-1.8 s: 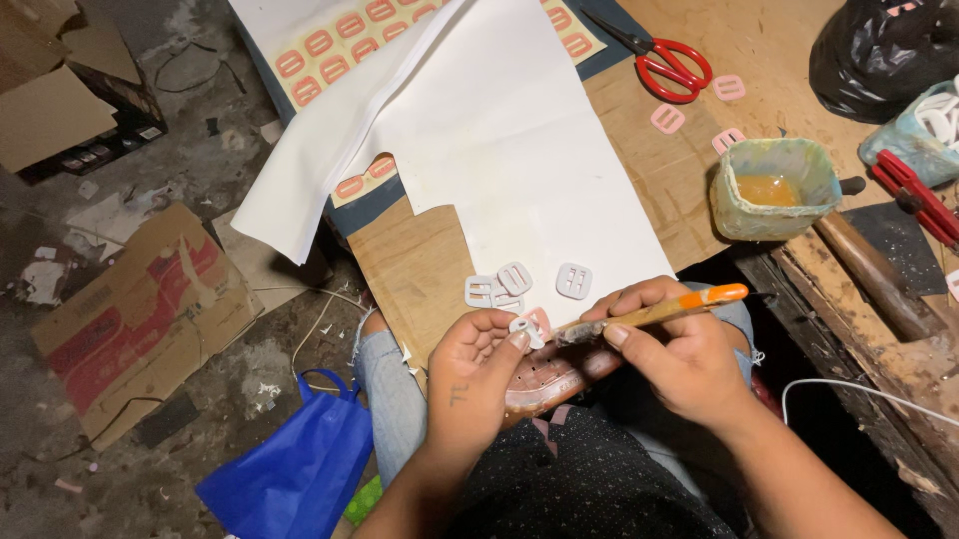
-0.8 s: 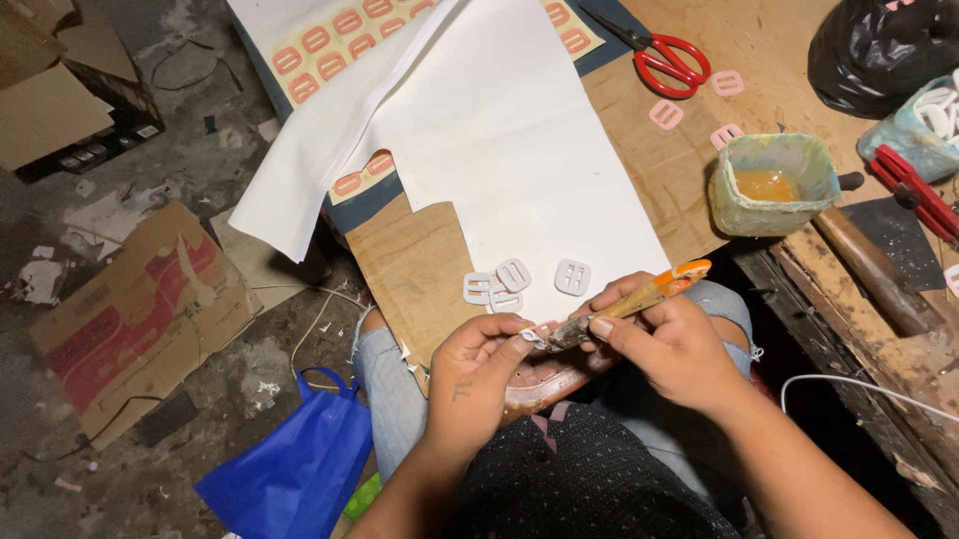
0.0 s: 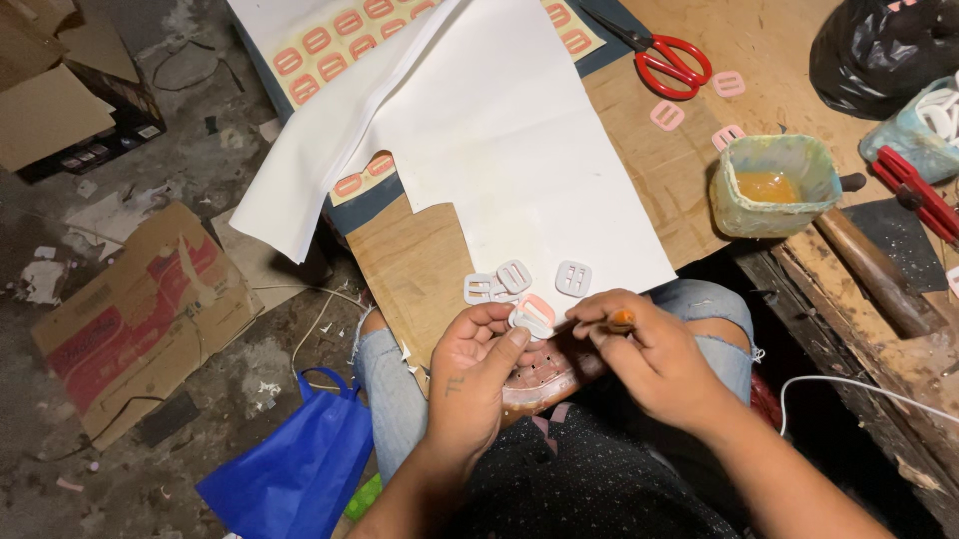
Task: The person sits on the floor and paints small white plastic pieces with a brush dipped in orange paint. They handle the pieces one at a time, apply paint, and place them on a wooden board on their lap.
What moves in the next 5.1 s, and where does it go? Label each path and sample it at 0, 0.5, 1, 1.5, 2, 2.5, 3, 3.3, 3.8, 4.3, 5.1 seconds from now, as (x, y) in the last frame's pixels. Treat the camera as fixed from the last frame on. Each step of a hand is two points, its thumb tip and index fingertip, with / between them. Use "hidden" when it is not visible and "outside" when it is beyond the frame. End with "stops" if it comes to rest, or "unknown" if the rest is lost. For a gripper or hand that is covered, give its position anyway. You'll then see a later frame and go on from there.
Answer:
orange-handled brush: (614, 322) (619, 323) (610, 338) (605, 350) (631, 344) (617, 351) (631, 258) (629, 207) (753, 3) (719, 93) (734, 29)
white plastic buckle: (532, 316) (557, 334) (558, 344) (557, 347) (560, 347) (553, 348) (592, 265) (585, 234) stops
left hand: (520, 333)/(518, 314) (551, 355)/(549, 332) (545, 351)/(549, 342) (537, 352)/(544, 335) (545, 354)/(549, 342) (551, 355)/(556, 343) (533, 337)/(520, 298) (526, 339)/(517, 304) (527, 348)/(529, 324) (509, 335)/(511, 320) (507, 327)/(507, 314)
right hand: (605, 336)/(587, 316) (576, 345)/(574, 306) (565, 356)/(556, 345) (567, 360)/(558, 345) (574, 353)/(574, 349) (571, 357)/(567, 347) (608, 273)/(622, 256) (616, 235)/(627, 221) (733, 42)/(745, 25) (702, 151)/(732, 122) (692, 86)/(715, 61)

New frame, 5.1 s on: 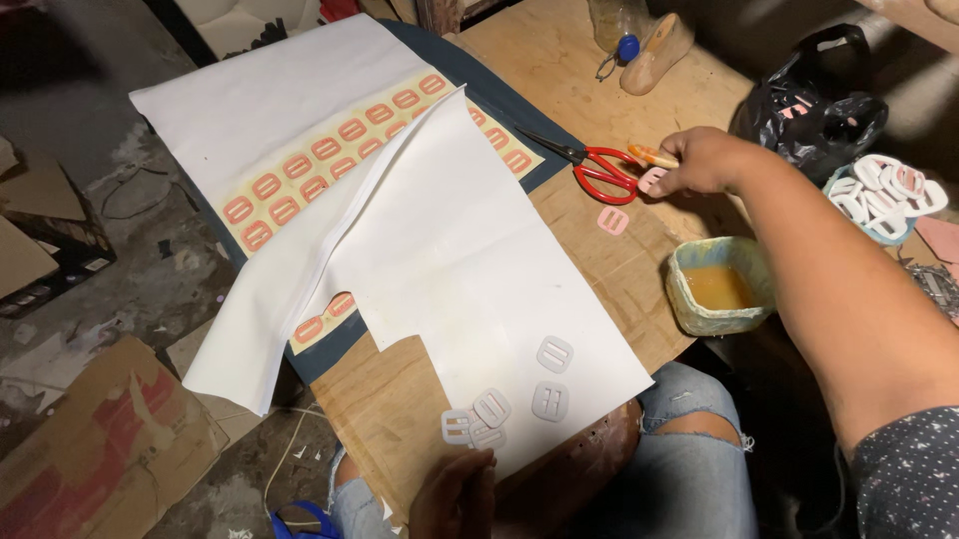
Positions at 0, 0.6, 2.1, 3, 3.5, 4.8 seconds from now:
orange-handled brush: (653, 157) (592, 217) (620, 456) (611, 468) (612, 470) (631, 473)
pink and white buckle: (613, 220) (576, 239) (552, 472) (540, 510) (562, 504) (592, 409)
pink and white buckle: (653, 181) hidden (526, 490) (529, 512) (529, 508) (532, 484)
left hand: (489, 466)/(487, 452) (495, 468)/(508, 446) (521, 508)/(529, 462) outside/(540, 473) (550, 516)/(553, 484) (536, 509)/(534, 464)
right hand: (627, 209)/(643, 181) (571, 256)/(578, 224) (579, 473)/(558, 462) (568, 495)/(559, 496) (569, 492)/(556, 477) (579, 507)/(560, 499)

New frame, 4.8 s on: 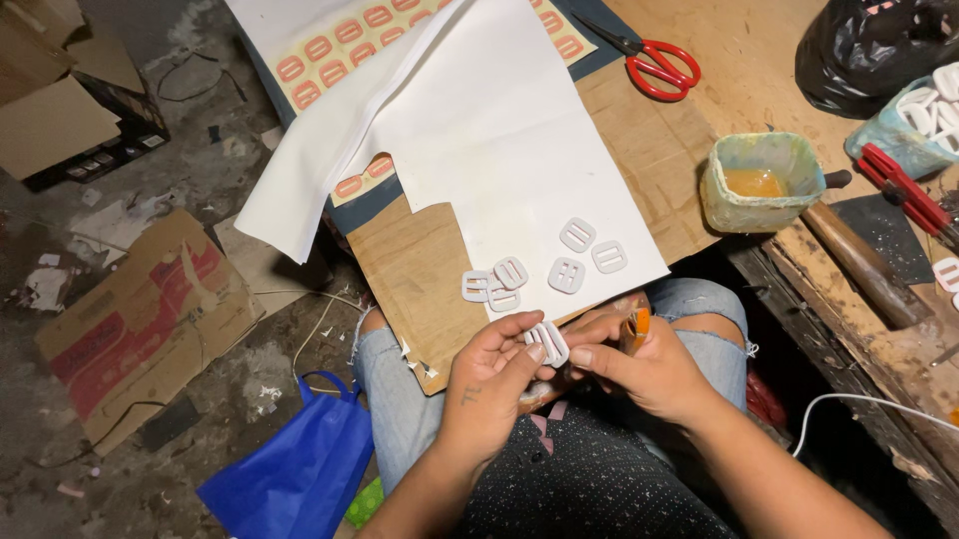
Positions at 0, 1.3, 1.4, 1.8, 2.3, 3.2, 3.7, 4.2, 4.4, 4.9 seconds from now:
orange-handled brush: (634, 331) (647, 322) (654, 321) (626, 353) (631, 347) (632, 360) (585, 328) (575, 284) (571, 314) (559, 377)
pink and white buckle: (539, 344) (516, 356) (520, 356) (516, 357) (518, 358) (530, 355) (527, 339) (549, 298) stops
pink and white buckle: (551, 344) (537, 340) (541, 338) (534, 334) (536, 337) (536, 330) (520, 307) (502, 307) (511, 310) (524, 318)
left hand: (541, 349)/(544, 318) (528, 341)/(527, 334) (531, 342)/(532, 330) (527, 343)/(533, 328) (530, 345)/(538, 330) (525, 335)/(533, 327) (507, 320)/(507, 311) (488, 322)/(485, 313) (502, 332)/(497, 324) (511, 335)/(508, 321)
right hand: (580, 354)/(564, 349) (619, 333)/(596, 313) (635, 333)/(609, 305) (596, 365)/(595, 340) (601, 359)/(595, 340) (596, 366)/(597, 343) (570, 349)/(566, 325) (568, 299)/(563, 273) (560, 329)/(546, 301) (546, 362)/(541, 335)

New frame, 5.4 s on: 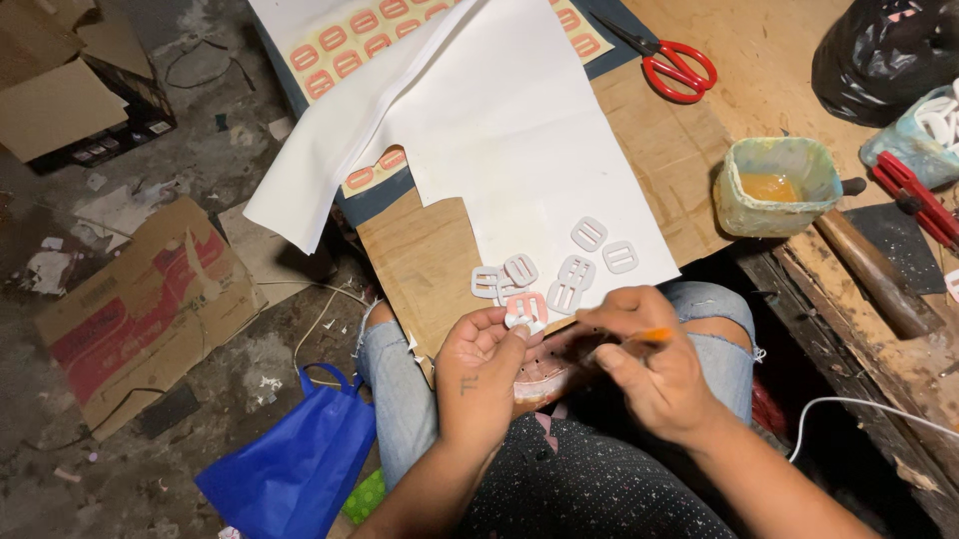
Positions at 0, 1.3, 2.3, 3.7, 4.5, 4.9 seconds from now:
orange-handled brush: (629, 344) (636, 360) (625, 328) (663, 252) (920, 121) (812, 143)
pink and white buckle: (526, 311) (529, 320) (566, 337) (638, 241) (687, 187) (687, 187)
left hand: (521, 330)/(513, 313) (524, 333)/(523, 314) (550, 346)/(547, 331) (490, 322)/(474, 289) (493, 320)/(473, 283) (492, 311)/(478, 271)
right hand: (602, 353)/(586, 318) (605, 367)/(598, 345) (583, 345)/(573, 335) (644, 265)/(664, 231) (887, 117)/(896, 110) (778, 155)/(825, 151)

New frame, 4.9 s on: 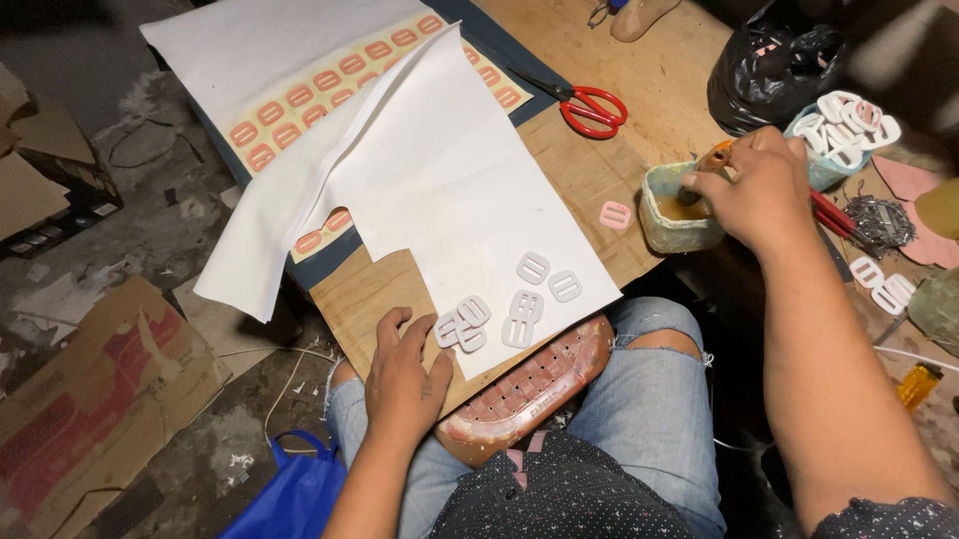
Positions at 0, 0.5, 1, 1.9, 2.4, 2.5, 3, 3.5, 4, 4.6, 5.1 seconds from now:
orange-handled brush: (709, 165) (758, 181) (610, 288) (552, 335) (544, 368) (548, 348) (560, 336) (549, 357) (559, 351) (565, 350) (585, 333)
white plastic buckle: (448, 328) (438, 331) (424, 321) (469, 341) (470, 348) (471, 349) (470, 351) (467, 351) (471, 347) (419, 302) (419, 303)
left hand: (448, 354)/(429, 317) (442, 354)/(423, 328) (428, 340)/(408, 323) (471, 367)/(467, 349) (458, 363)/(459, 355) (459, 365)/(459, 357) (449, 361)/(456, 355) (448, 361)/(453, 355) (450, 357)/(459, 353) (393, 301)/(393, 290) (466, 318)/(460, 301)
right hand: (683, 178)/(721, 170) (742, 182)/(749, 174) (592, 295)/(582, 280) (533, 350)/(521, 332) (527, 384)/(513, 370) (525, 365)/(516, 349) (538, 353)/(528, 343) (527, 371)/(519, 352) (536, 361)/(528, 347) (547, 365)/(538, 354) (564, 345)/(558, 332)

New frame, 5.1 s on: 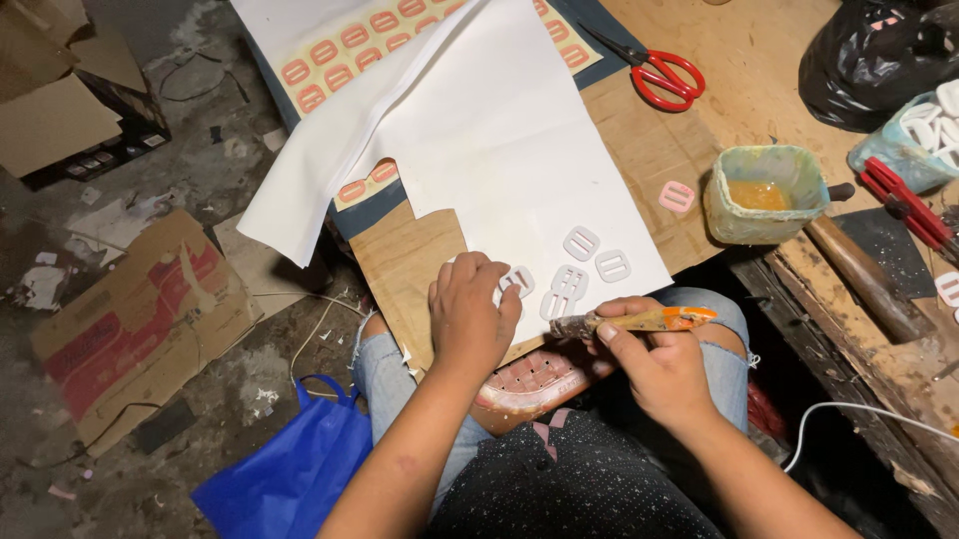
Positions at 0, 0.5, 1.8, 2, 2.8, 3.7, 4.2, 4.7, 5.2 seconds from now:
orange-handled brush: (632, 320) (615, 309) (583, 350) (595, 339) (604, 324) (583, 361) (592, 346) (600, 343) (606, 335)
white plastic buckle: (517, 281) (530, 309) (517, 309) (489, 310) hidden (459, 313) (459, 313) (459, 313) hidden
white plastic buckle: (507, 314) (507, 314) (507, 314) (507, 314) (508, 313) (519, 323) (515, 324) (420, 267) (413, 270)
left hand: (510, 289)/(505, 271) (524, 320)/(526, 308) (498, 317)/(503, 307) (477, 314)/(476, 304) (503, 327)/(499, 303) (506, 331)/(506, 320) (498, 331)/(500, 319) (413, 280)/(411, 272) (485, 302)/(478, 269)
right hand: (608, 330)/(602, 315) (596, 316)/(591, 293) (564, 360)/(559, 338) (574, 347)/(568, 332) (584, 334)/(581, 315) (565, 369)/(557, 350) (573, 351)/(570, 332) (579, 353)/(572, 335) (584, 343)/(583, 322)

